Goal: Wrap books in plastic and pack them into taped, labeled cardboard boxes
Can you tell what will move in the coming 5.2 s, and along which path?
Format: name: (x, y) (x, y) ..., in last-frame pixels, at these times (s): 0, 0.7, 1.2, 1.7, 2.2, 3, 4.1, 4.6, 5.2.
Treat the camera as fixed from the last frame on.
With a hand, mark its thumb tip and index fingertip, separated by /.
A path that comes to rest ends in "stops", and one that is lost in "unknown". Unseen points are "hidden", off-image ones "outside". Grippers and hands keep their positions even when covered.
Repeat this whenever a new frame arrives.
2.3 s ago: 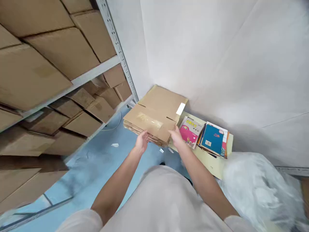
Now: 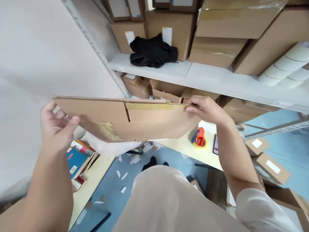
brown cardboard box: (133, 119) (161, 112) (160, 115) (161, 118) (168, 117) (165, 119) (167, 124) (172, 122) (170, 123)
right hand: (186, 108)/(186, 109) (192, 115)/(193, 116) (187, 122)/(189, 121) (193, 116)/(193, 118) (203, 113)/(204, 115) (200, 123)/(204, 124) (188, 130)/(192, 125) (192, 128)/(195, 125) (191, 127)/(196, 126)

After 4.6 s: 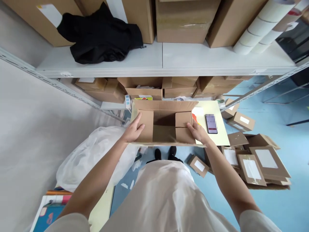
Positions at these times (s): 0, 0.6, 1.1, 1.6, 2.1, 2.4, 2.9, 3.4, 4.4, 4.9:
brown cardboard box: (164, 124) (162, 125) (161, 124) (160, 124) (160, 123) (160, 125) (163, 132) (163, 131) (164, 123) (164, 124)
left hand: (143, 124)/(140, 112) (143, 122)/(142, 110) (108, 141)/(136, 124) (137, 125)/(133, 119) (139, 124)/(130, 106) (139, 125)/(129, 106) (145, 129)/(141, 115) (147, 133)/(143, 120) (165, 134)/(162, 121) (166, 136)/(161, 122)
right hand: (187, 123)/(188, 117) (185, 122)/(189, 117) (193, 124)/(194, 115) (191, 126)/(194, 121) (180, 117)/(195, 93) (185, 123)/(187, 114) (190, 132)/(192, 123) (186, 130)/(187, 122) (181, 123)/(182, 115) (193, 130)/(195, 130)

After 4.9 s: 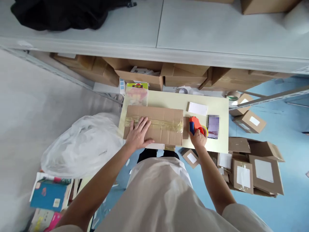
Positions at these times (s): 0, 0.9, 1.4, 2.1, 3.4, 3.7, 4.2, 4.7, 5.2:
brown cardboard box: (154, 126) (140, 133) (140, 134) (140, 134) (145, 133) (148, 131) (154, 129) (153, 127) (153, 126)
orange and blue tape dispenser: (197, 128) (168, 123) (172, 124) (166, 126) (165, 127) (166, 126) (200, 129) (196, 128) (201, 133)
left hand: (154, 140)/(151, 122) (144, 127)/(147, 121) (156, 120)/(155, 122) (144, 123)/(143, 124) (132, 125)/(124, 112) (145, 146)/(135, 118) (144, 146)/(134, 118) (184, 147)/(183, 122) (182, 143)/(185, 128)
right hand: (190, 133)/(193, 132) (169, 115)/(180, 124) (174, 116)/(183, 123) (167, 120)/(179, 126) (167, 119)/(177, 127) (167, 119)/(175, 125) (202, 122)/(207, 130) (194, 122)/(201, 130) (200, 128)/(206, 133)

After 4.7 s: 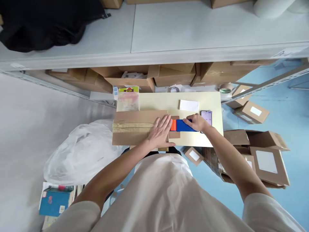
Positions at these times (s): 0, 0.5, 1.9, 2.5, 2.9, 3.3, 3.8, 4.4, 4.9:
brown cardboard box: (142, 128) (142, 128) (137, 137) (135, 137) (146, 133) (146, 134) (141, 140) (145, 135) (149, 137)
orange and blue tape dispenser: (183, 125) (190, 129) (191, 145) stops
left hand: (174, 145)/(171, 120) (173, 141)/(175, 126) (108, 135)/(124, 130) (90, 133)/(109, 119) (120, 120)/(124, 112) (122, 156)/(121, 133) (103, 125)/(102, 119) (119, 129)/(115, 127) (129, 152)/(121, 124)
right hand: (182, 119)/(190, 126) (189, 124)/(196, 129) (160, 154)/(165, 128) (169, 141)/(172, 126) (171, 120)/(172, 114) (171, 148)/(183, 132) (190, 137)/(193, 126) (178, 138)/(182, 136) (169, 154)/(182, 132)

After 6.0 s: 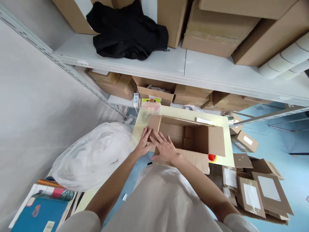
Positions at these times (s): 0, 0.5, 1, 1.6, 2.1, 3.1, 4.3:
brown cardboard box: (184, 140) (182, 138) (182, 137) (182, 141) (185, 130) (181, 141) (184, 138)
plastic-wrapped book: (150, 109) (150, 109) (145, 106) (119, 113) (173, 152) (176, 135) (176, 135)
left hand: (153, 142)/(151, 129) (145, 121)/(142, 118) (140, 116)/(138, 112) (102, 123)/(96, 118) (158, 136)/(155, 131) (150, 135)/(139, 125) (160, 139)/(160, 129)
right hand: (153, 158)/(151, 138) (154, 156)/(151, 138) (154, 152)/(151, 138) (196, 155)/(211, 140) (198, 152)/(208, 138) (199, 151)/(210, 139) unknown

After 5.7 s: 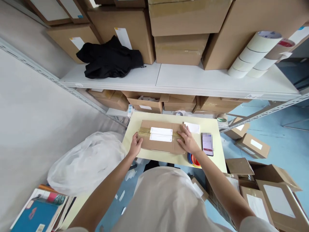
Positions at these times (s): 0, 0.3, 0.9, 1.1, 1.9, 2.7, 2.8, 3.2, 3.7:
orange and blue tape dispenser: (193, 159) (193, 159) (195, 153) (191, 152) (161, 135) (167, 136) (164, 136) (162, 137) (161, 137)
left hand: (141, 138)/(137, 132) (153, 147)/(150, 130) (156, 151)/(155, 131) (156, 152)/(155, 132) (151, 137)/(154, 132) (135, 128)/(134, 131) (133, 130)/(131, 134) (139, 135)/(140, 134) (141, 135)/(139, 128)
right hand: (179, 139)/(177, 131) (178, 140)/(177, 132) (187, 159)/(192, 156) (193, 159)/(196, 153) (169, 127)/(173, 133) (172, 128)/(178, 136) (170, 129)/(177, 137) (167, 130)/(174, 138) (166, 131)/(174, 138)

